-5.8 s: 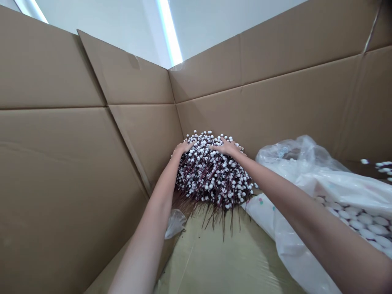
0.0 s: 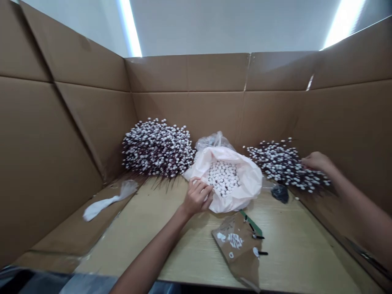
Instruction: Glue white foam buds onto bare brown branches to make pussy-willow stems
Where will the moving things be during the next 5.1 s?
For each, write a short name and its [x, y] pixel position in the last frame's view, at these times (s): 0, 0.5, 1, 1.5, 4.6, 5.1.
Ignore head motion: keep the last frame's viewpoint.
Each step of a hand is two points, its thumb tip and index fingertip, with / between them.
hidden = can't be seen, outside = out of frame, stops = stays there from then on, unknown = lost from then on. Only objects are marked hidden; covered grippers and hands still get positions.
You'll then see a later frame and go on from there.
brown branch with white foam buds: hidden [293, 148] [283, 131] [244, 139] [213, 158] [213, 158]
left hand: [210, 193]/[213, 190] [210, 192]/[213, 190] [210, 189]/[214, 187] [241, 193]/[244, 190] [218, 198]/[218, 198] [219, 199]/[218, 198]

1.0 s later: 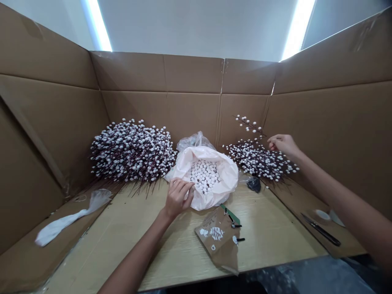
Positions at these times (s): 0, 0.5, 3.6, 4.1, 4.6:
brown branch with white foam buds: [254, 131] [220, 139] [194, 158] stops
left hand: [192, 189]/[196, 187] [220, 189]/[223, 186] [201, 197]/[200, 197] stops
right hand: [270, 140]/[268, 143] [222, 173]/[221, 174] unknown

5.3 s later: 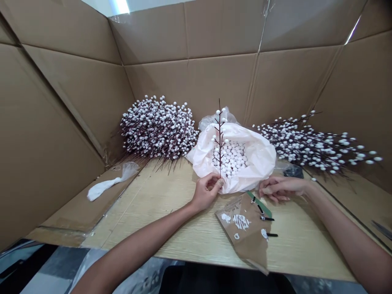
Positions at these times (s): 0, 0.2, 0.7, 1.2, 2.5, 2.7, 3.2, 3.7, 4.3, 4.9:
brown branch with white foam buds: [220, 140] [221, 139] [222, 139] [222, 140] [223, 137] [224, 136] [227, 136] [229, 135] [227, 136] [219, 142]
small black glue applicator stick: [273, 235] [273, 235] [273, 235] [273, 235] [273, 235] [273, 235] [273, 232] [278, 226] [278, 207] [234, 153]
right hand: [264, 192]/[263, 198] [262, 190]/[262, 195] [260, 191]/[263, 195] [257, 189]/[257, 192] [259, 187]/[260, 190] [270, 194]/[270, 196] [278, 235]/[274, 230] [281, 227]/[281, 230] [281, 209]/[279, 208] [238, 153]/[236, 155]

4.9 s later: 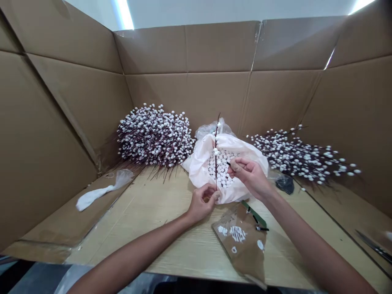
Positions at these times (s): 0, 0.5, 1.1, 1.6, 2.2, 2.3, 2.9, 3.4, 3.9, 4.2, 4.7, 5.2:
brown branch with white foam buds: [216, 152] [218, 150] [218, 150] [218, 149] [223, 148] [225, 148] [235, 150] stops
small black glue applicator stick: [230, 164] [229, 171] [229, 171] [230, 170] [247, 159] [248, 158] stops
right hand: [233, 164]/[232, 166] [233, 175]/[230, 172] [234, 174]/[231, 172] [235, 175]/[233, 173] [252, 161]/[252, 161] stops

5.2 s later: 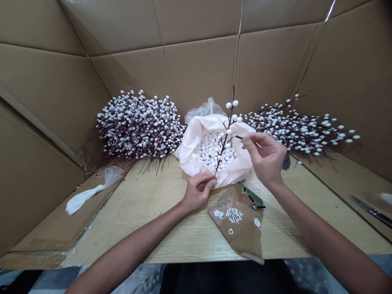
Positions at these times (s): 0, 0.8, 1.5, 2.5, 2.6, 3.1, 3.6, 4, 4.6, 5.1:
small black glue applicator stick: [239, 137] [241, 136] [240, 136] [240, 137] [240, 137] [242, 138] [262, 134] [265, 124] [261, 125] [260, 126]
right hand: [244, 140]/[245, 139] [246, 140]/[246, 138] [246, 140]/[247, 138] [245, 141]/[246, 138] [246, 141]/[246, 138] [249, 139]/[250, 139] [268, 133]/[269, 133] [267, 129]/[270, 123] [264, 129]/[265, 124] [262, 131]/[264, 126]

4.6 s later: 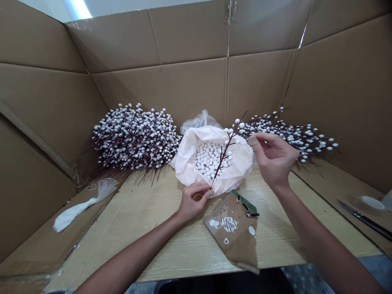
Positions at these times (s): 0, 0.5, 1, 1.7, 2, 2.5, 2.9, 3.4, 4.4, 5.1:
brown branch with white foam buds: [227, 148] [226, 147] [225, 147] [229, 149] [229, 149] [229, 149] [233, 150] [240, 155] stops
small black glue applicator stick: [249, 137] [248, 138] [256, 133] [256, 134] [256, 133] [259, 131] [285, 122] [298, 120] [294, 121] [293, 120]
right hand: [252, 141]/[252, 136] [250, 143]/[251, 138] [258, 138]/[258, 134] [260, 138]/[256, 135] [261, 137]/[256, 135] [264, 136]/[260, 134] [293, 124]/[288, 122] [308, 117]/[300, 119] [301, 119]/[296, 120] [301, 120]/[295, 119]

